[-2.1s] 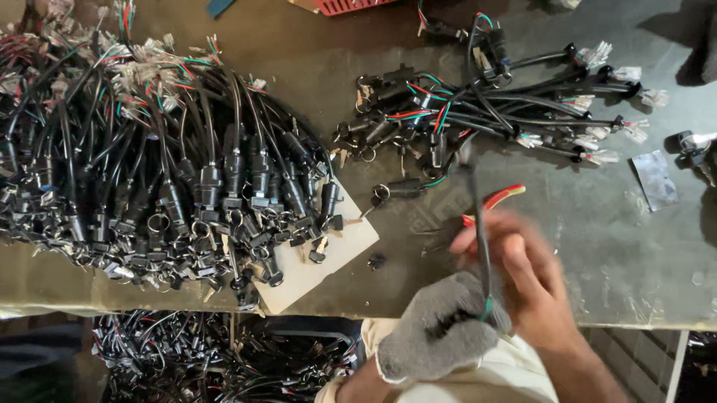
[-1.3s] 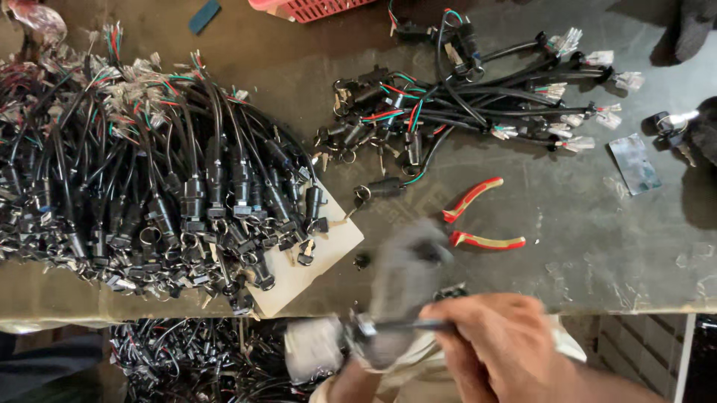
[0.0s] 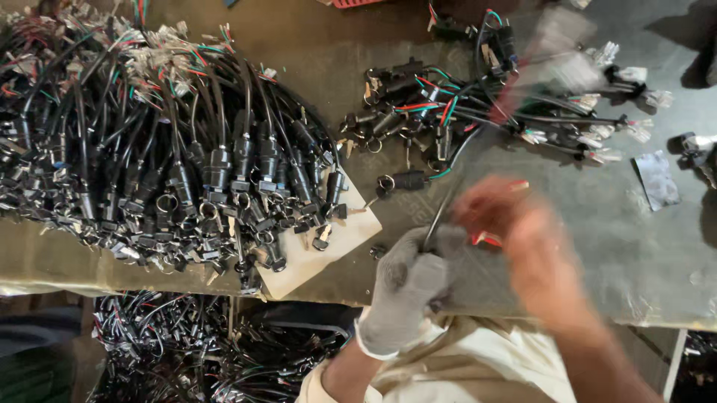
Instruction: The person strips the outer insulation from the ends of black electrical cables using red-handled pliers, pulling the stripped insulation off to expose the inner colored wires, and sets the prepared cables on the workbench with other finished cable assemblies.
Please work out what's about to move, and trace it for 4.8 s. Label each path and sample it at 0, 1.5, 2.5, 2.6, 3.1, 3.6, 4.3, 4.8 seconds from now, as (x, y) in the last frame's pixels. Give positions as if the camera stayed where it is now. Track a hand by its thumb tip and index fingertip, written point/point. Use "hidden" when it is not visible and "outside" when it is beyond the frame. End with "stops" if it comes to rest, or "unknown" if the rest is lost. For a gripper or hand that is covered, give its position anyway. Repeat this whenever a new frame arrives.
red and yellow handled pliers: (482, 236) (482, 236) (482, 236) (482, 236) (482, 236) (485, 229) (484, 274) (469, 269)
black cable with key switch: (439, 218) (382, 258) (381, 263) (370, 306) (411, 194) (490, 205) (523, 207) (497, 189)
left hand: (441, 259)/(451, 236) (460, 280)/(438, 227) (455, 311)/(466, 279) (450, 346)/(463, 312) (450, 274)/(453, 235) (433, 273)/(432, 257) (444, 284)/(446, 247) (458, 305)/(430, 244)
right hand: (505, 225)/(483, 187) (470, 285)/(468, 253) (465, 308)/(470, 313) (468, 330)/(457, 318) (473, 261)/(474, 248) (485, 248)/(508, 217) (481, 283)/(481, 257) (464, 291)/(463, 257)

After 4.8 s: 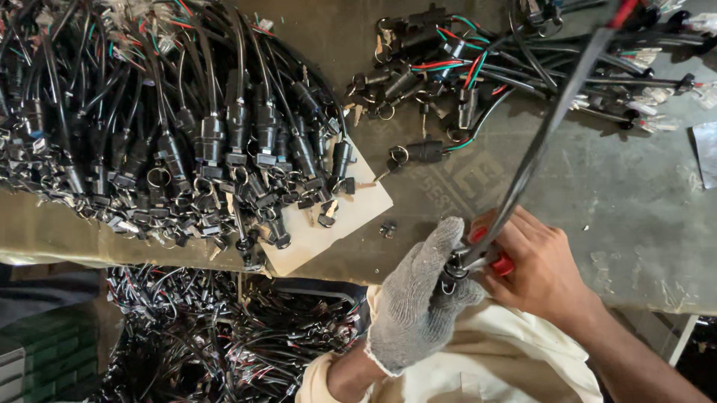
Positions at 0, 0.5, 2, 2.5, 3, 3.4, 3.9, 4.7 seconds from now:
red and yellow handled pliers: (491, 252) (507, 262) (505, 212) stops
black cable with key switch: (530, 162) (554, 170) (221, 85) (209, 93) stops
black cable with key switch: (520, 43) (520, 43) (520, 43) outside (480, 265) (460, 286) (463, 294) (601, 342)
left hand: (477, 290)/(449, 225) (473, 284)/(452, 238) (286, 160)/(203, 119) (436, 227)/(420, 189) (477, 303)/(479, 285) (477, 267)/(491, 249) (367, 283)/(422, 271) (570, 374)/(576, 337)
right hand: (481, 271)/(482, 236) (490, 274)/(511, 251) (515, 142)/(542, 104) (593, 25)/(598, 7) (557, 216)/(584, 200) (496, 324)/(473, 351) (471, 305)/(461, 292) outside/(712, 329)

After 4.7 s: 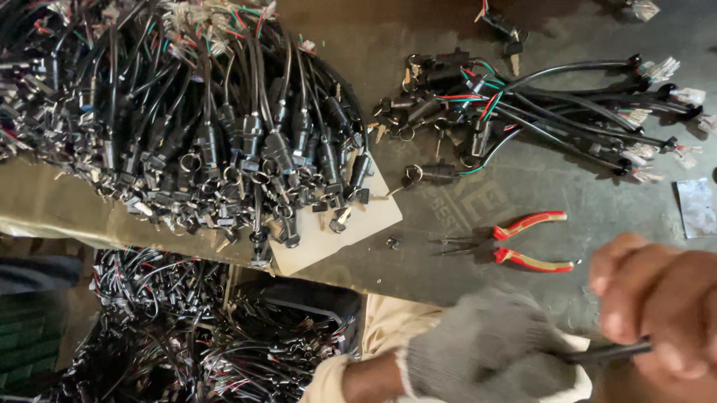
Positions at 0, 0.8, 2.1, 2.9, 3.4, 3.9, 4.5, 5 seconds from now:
black cable with key switch: (594, 355) (407, 265) (431, 230) (462, 231) (505, 199) (558, 219) (556, 231) (543, 238)
left hand: (562, 391)/(569, 357) (475, 294)/(465, 265) (481, 294)/(468, 269) (503, 298)/(504, 292) (470, 299)/(467, 247) (464, 295)/(466, 252) (472, 307)/(473, 258) (469, 306)/(473, 263)
right hand: (699, 367)/(693, 366) (496, 295)/(494, 254) (489, 292)/(474, 295) (487, 314)/(467, 283) (512, 272)/(517, 244) (511, 271)/(509, 259) (509, 282)/(509, 262) (500, 283)/(508, 263)

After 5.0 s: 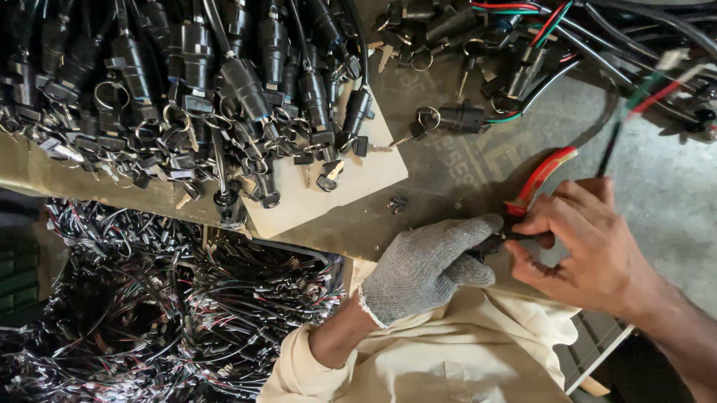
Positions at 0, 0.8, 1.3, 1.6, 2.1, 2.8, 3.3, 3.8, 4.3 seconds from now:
red and yellow handled pliers: (529, 198) (529, 198) (525, 214) (583, 213) (534, 252) (511, 251) (520, 255) (525, 268) (516, 273)
black cable with key switch: (583, 201) (578, 201) (552, 168) (561, 167) (608, 203) (542, 151) (557, 159) (575, 172) (616, 281)
left hand: (478, 273)/(489, 226) (476, 267)/(486, 239) (463, 259)/(474, 245) (488, 288)/(488, 247) (524, 312)/(515, 245) (505, 305)/(492, 226) (507, 302)/(495, 230) (479, 270)/(485, 226) (501, 345)/(522, 267)
right hand: (516, 247)/(530, 227) (502, 259)/(501, 240) (514, 253)/(541, 190) (553, 238)/(579, 196) (518, 247)/(512, 212) (489, 262)/(501, 223) (499, 257)/(509, 228) (500, 267)/(522, 236) (463, 262)/(500, 254)

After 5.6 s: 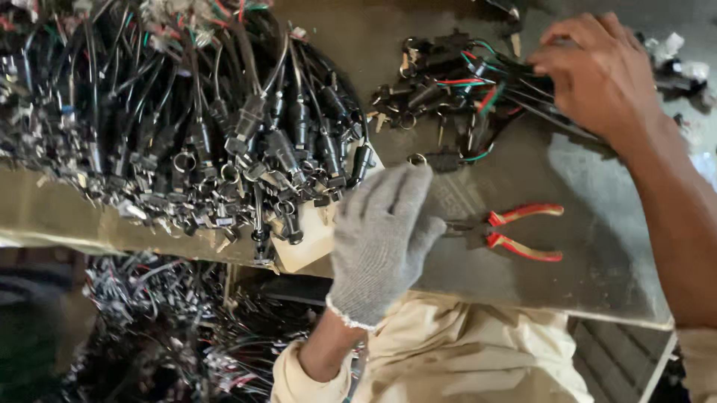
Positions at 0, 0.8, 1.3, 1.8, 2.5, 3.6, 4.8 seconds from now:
black cable with key switch: (543, 56) (602, 241) (649, 293) (529, 385) (524, 307) (483, 184) (449, 195)
left hand: (438, 226)/(415, 169) (489, 293)/(498, 288) (495, 303)/(499, 290) (491, 281)/(496, 249) (485, 305)/(501, 281) (454, 231)/(481, 215) (500, 237)/(483, 209)
right hand: (560, 62)/(541, 61) (588, 266)/(540, 272) (613, 331)/(542, 304) (543, 392)/(493, 343) (477, 299)/(488, 282) (482, 239)/(472, 217) (499, 247)/(500, 217)

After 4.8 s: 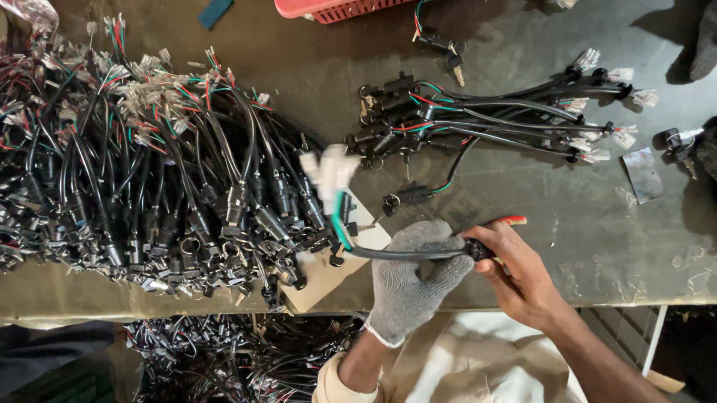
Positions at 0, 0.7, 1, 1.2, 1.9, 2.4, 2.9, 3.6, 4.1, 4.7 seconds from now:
red and yellow handled pliers: (502, 225) (502, 225) (502, 225) (502, 225) (473, 247) (540, 226) (482, 260) (486, 268) (496, 283) (499, 292)
black cable with key switch: (409, 255) (431, 186) (434, 193) (417, 246) (412, 173) (482, 184) (518, 227) (503, 190) (501, 210) (526, 241)
left hand: (469, 262)/(450, 240) (465, 262)/(455, 220) (462, 274)/(469, 240) (470, 317)/(482, 282) (424, 232)/(431, 211) (433, 267)/(449, 246) (427, 264)/(440, 228) (462, 296)/(434, 241) (454, 305)/(435, 259) (468, 323)/(452, 269)
right hand: (473, 263)/(470, 234) (478, 251)/(471, 234) (475, 263)/(471, 266) (483, 300)/(469, 282) (457, 281)/(470, 230) (494, 247)/(491, 233) (483, 265)/(482, 242) (482, 278)/(487, 253) (490, 287)/(502, 271) (483, 293)/(499, 279)

